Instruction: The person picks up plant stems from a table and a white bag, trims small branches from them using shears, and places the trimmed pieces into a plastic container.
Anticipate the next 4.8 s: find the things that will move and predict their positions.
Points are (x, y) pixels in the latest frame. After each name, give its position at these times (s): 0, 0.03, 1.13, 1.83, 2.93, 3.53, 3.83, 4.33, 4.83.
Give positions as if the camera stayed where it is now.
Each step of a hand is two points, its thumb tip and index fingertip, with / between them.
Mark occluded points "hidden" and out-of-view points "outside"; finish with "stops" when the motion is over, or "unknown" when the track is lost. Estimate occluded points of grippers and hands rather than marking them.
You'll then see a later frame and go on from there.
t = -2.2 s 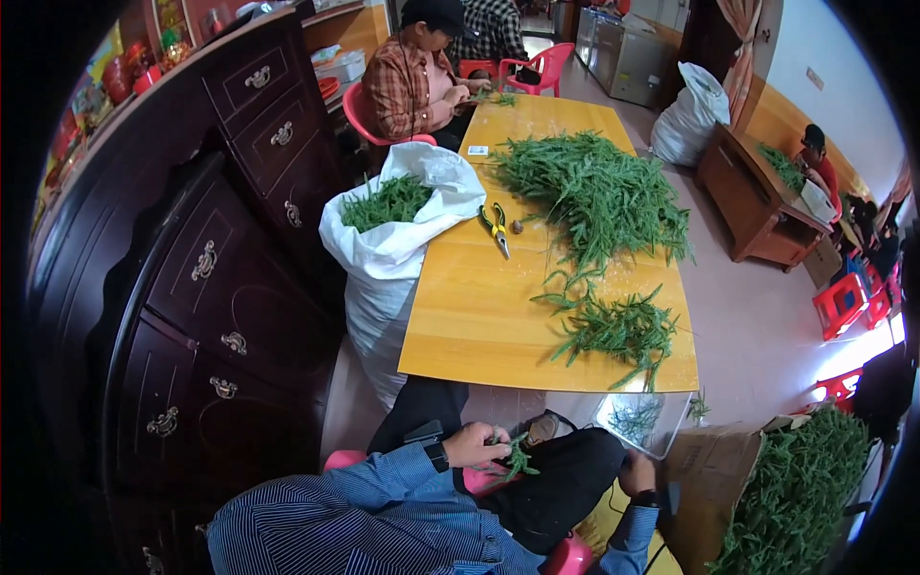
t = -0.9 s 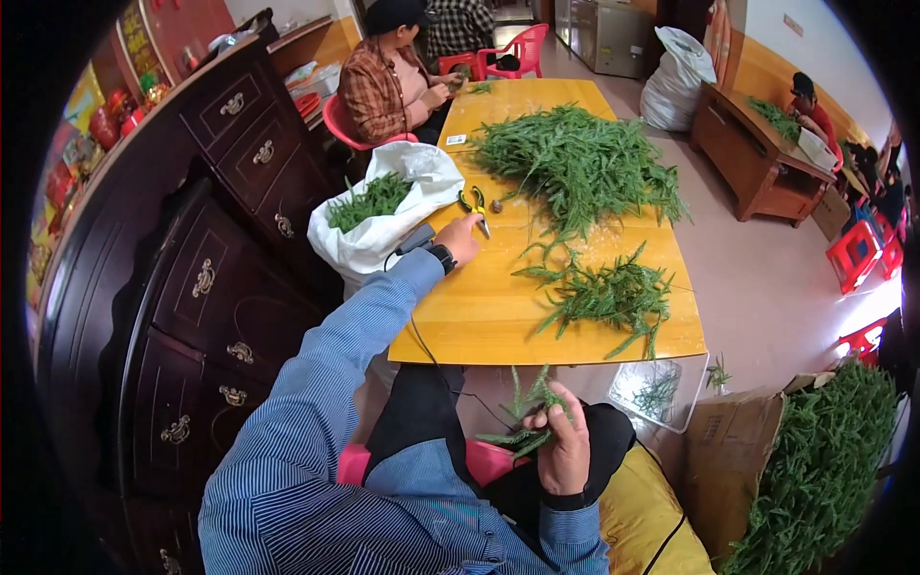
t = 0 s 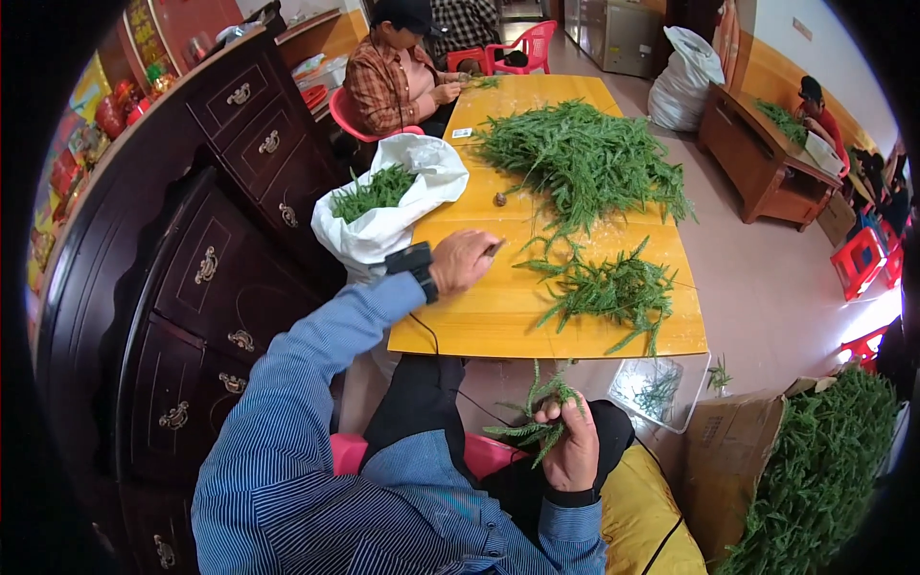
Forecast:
yellow and black shears: (492, 249) (487, 256) (464, 471) (500, 424) (524, 393) (530, 410) (531, 402) (532, 403) (533, 412)
green plant sprig: (539, 414) (542, 414) (585, 412) (575, 416) (553, 408) (559, 416) stops
left hand: (491, 256)/(491, 249) (488, 264)/(489, 259) (453, 497)/(495, 477) (477, 453)/(502, 432) (510, 429)/(526, 408) (510, 442)/(524, 419) (517, 439)/(536, 413) stops
right hand: (571, 402)/(560, 391) (573, 401)/(563, 391) (623, 401)/(610, 394) (606, 394)/(600, 400) (561, 404)/(562, 403) stops

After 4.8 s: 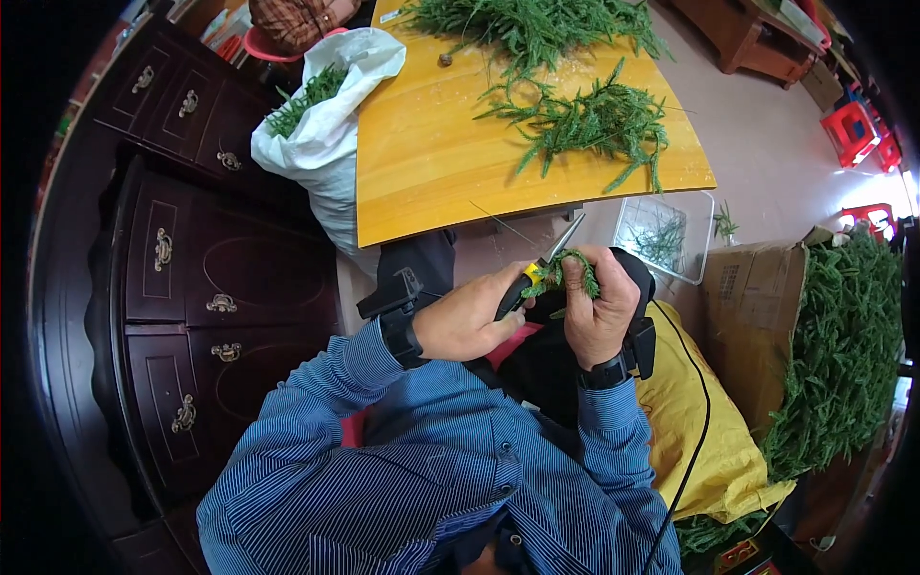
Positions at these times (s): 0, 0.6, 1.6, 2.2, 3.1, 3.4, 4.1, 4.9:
yellow and black shears: (533, 272) (541, 271) (508, 204) (516, 196) (491, 179) (481, 160) (466, 167) (521, 253)
green plant sprig: (565, 273) (568, 273) (528, 207) (546, 191) (567, 165) (578, 157) (490, 130) (392, 124)
left hand: (522, 317)/(535, 278) (522, 317)/(538, 252) (505, 240)/(504, 212) (511, 217)/(528, 205) (494, 188)/(509, 186) (483, 171)/(503, 162) (464, 183)/(482, 166) (520, 270)/(540, 258)
right hand: (568, 257)/(573, 257) (573, 255)/(575, 258) (533, 191)/(542, 190) (551, 177)/(549, 183) (584, 144)/(588, 142) (611, 121)/(610, 125) (539, 74)/(543, 80) (453, 113)/(463, 108)

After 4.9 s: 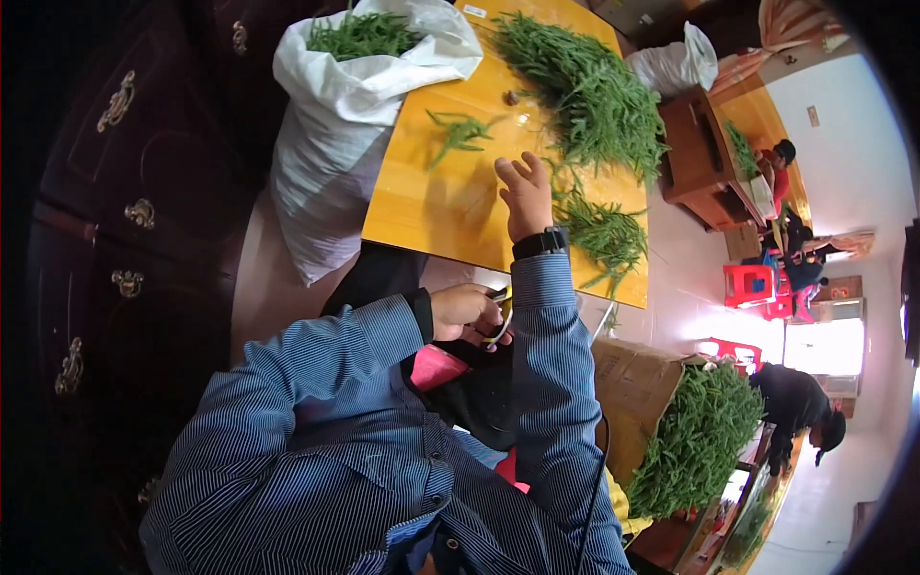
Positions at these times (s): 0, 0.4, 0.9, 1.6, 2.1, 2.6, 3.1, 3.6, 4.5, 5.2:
yellow and black shears: (502, 306) (506, 303) (499, 299) (499, 301) (503, 267) (505, 261) (511, 288) (511, 295) (509, 283) (511, 283)
green plant sprig: hidden hidden hidden (606, 233) (613, 232) (582, 272) (550, 299) (568, 287) (545, 272) (542, 272)
left hand: (498, 321)/(513, 315) (496, 324)/(513, 316) (490, 321)/(507, 310) (489, 322)/(508, 309) (494, 295)/(513, 279) (489, 292)/(514, 265) (476, 303)/(515, 271) (479, 315)/(515, 279) (477, 303)/(509, 270) (486, 306)/(516, 275)
right hand: (510, 160)/(512, 157) (608, 205)/(610, 197) (595, 231)/(612, 224) (613, 229)/(620, 229) (637, 230)/(627, 226) (612, 255)/(602, 252) (578, 286)/(565, 286) (583, 293)/(575, 285) (547, 292)/(544, 287) (540, 294)/(537, 288)

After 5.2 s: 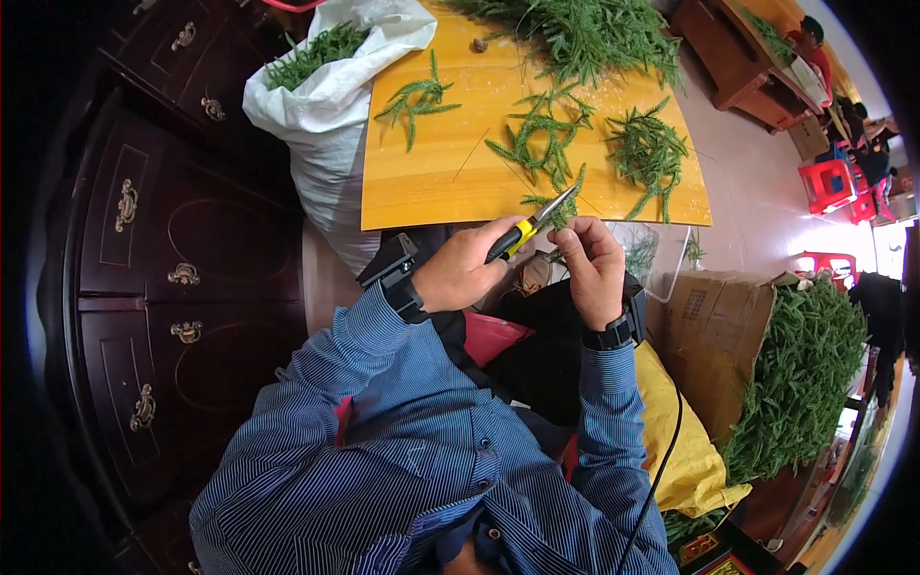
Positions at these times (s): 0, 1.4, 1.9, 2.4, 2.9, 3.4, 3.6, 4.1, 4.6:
yellow and black shears: (523, 230) (533, 246) (526, 240) (532, 249) (534, 248) (534, 249) (533, 242) (532, 246) (529, 257)
green plant sprig: (559, 208) (570, 232) (575, 248) (576, 254) (573, 258) (568, 264) (571, 262) (567, 268) (561, 272)
left hand: (502, 263)/(528, 219) (522, 282)/(548, 255) (510, 271)/(538, 230) (509, 284)/(539, 240) (512, 281)/(537, 233) (503, 279)/(531, 230) (508, 275)/(534, 227) (502, 281)/(534, 235) (498, 287)/(528, 241)
right hand: (563, 234)/(560, 228) (572, 235)/(571, 211) (561, 252)/(567, 219) (567, 253)/(563, 226) (566, 248)/(557, 232) (572, 248)/(563, 242) (573, 247)/(565, 239) (570, 250)/(563, 241) (564, 257)/(553, 246)

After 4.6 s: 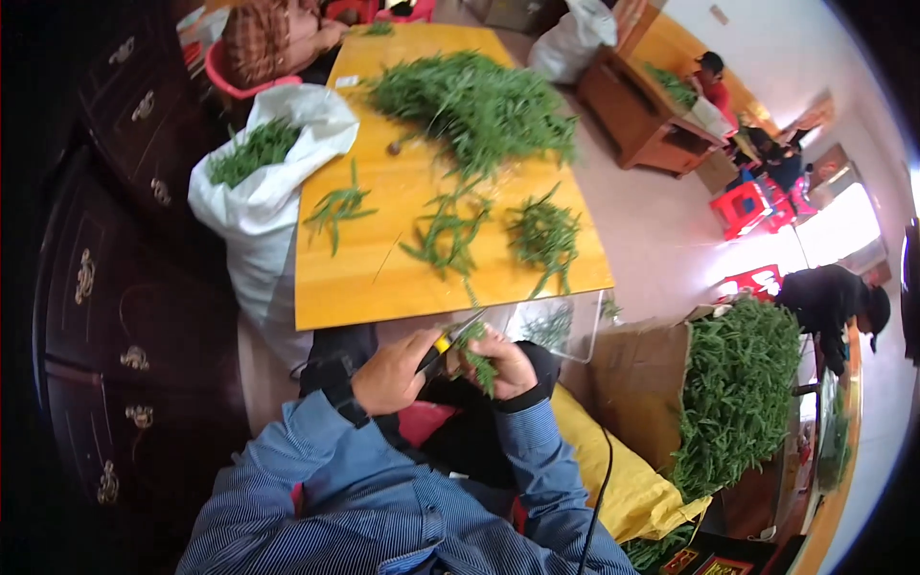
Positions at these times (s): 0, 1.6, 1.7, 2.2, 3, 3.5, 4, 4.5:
yellow and black shears: (443, 344) (441, 337) (441, 338) (440, 341) (423, 318) (419, 297) (439, 323) (440, 326)
green plant sprig: (473, 354) (470, 346) (470, 347) (467, 347) (453, 322) (471, 295) (368, 204) (339, 234)
left hand: (419, 373)/(441, 330) (436, 363)/(444, 323) (435, 364)/(444, 324) (427, 370)/(440, 326) (422, 338)/(425, 309) (422, 318)/(435, 304) (439, 342)/(453, 323) (442, 349)/(456, 333)
right hand: (473, 340)/(463, 331) (471, 332)/(464, 328) (471, 333)/(464, 329) (468, 335)/(458, 323) (447, 314)/(451, 303) (477, 290)/(479, 276) (387, 200)/(385, 188) (418, 192)/(420, 180)

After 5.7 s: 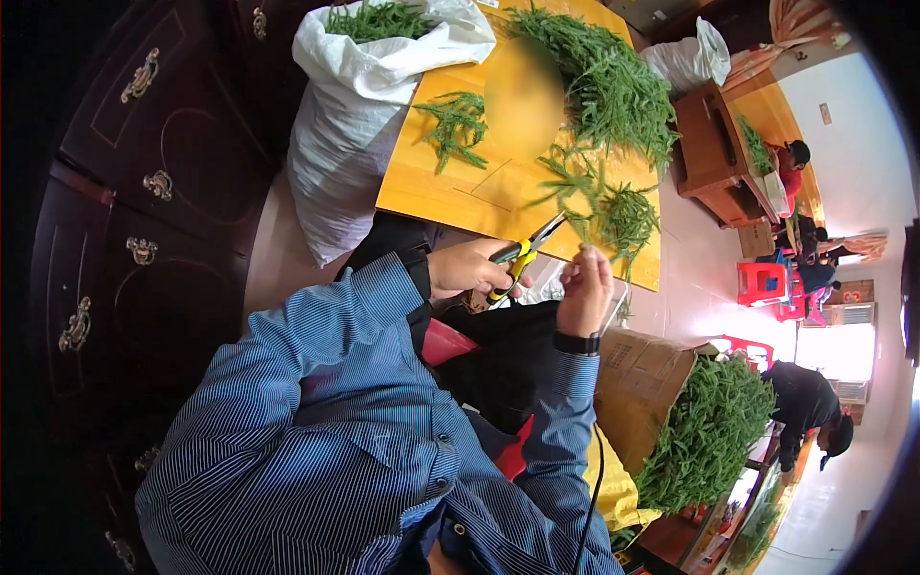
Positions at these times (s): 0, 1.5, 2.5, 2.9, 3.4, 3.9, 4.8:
yellow and black shears: (520, 256) (507, 286) (507, 258) stops
green plant sprig: (578, 197) (559, 297) (580, 269) (582, 272) (552, 270) (550, 276) (547, 276)
left hand: (509, 285)/(531, 263) (490, 309)/(513, 306) (495, 287)/(514, 273) (495, 291)/(512, 280) stops
right hand: (594, 251)/(588, 246) (586, 291)/(577, 282) (596, 277)/(593, 272) (599, 279)/(594, 279) (567, 276)/(560, 274) (567, 276)/(547, 283) (558, 273)/(542, 277)

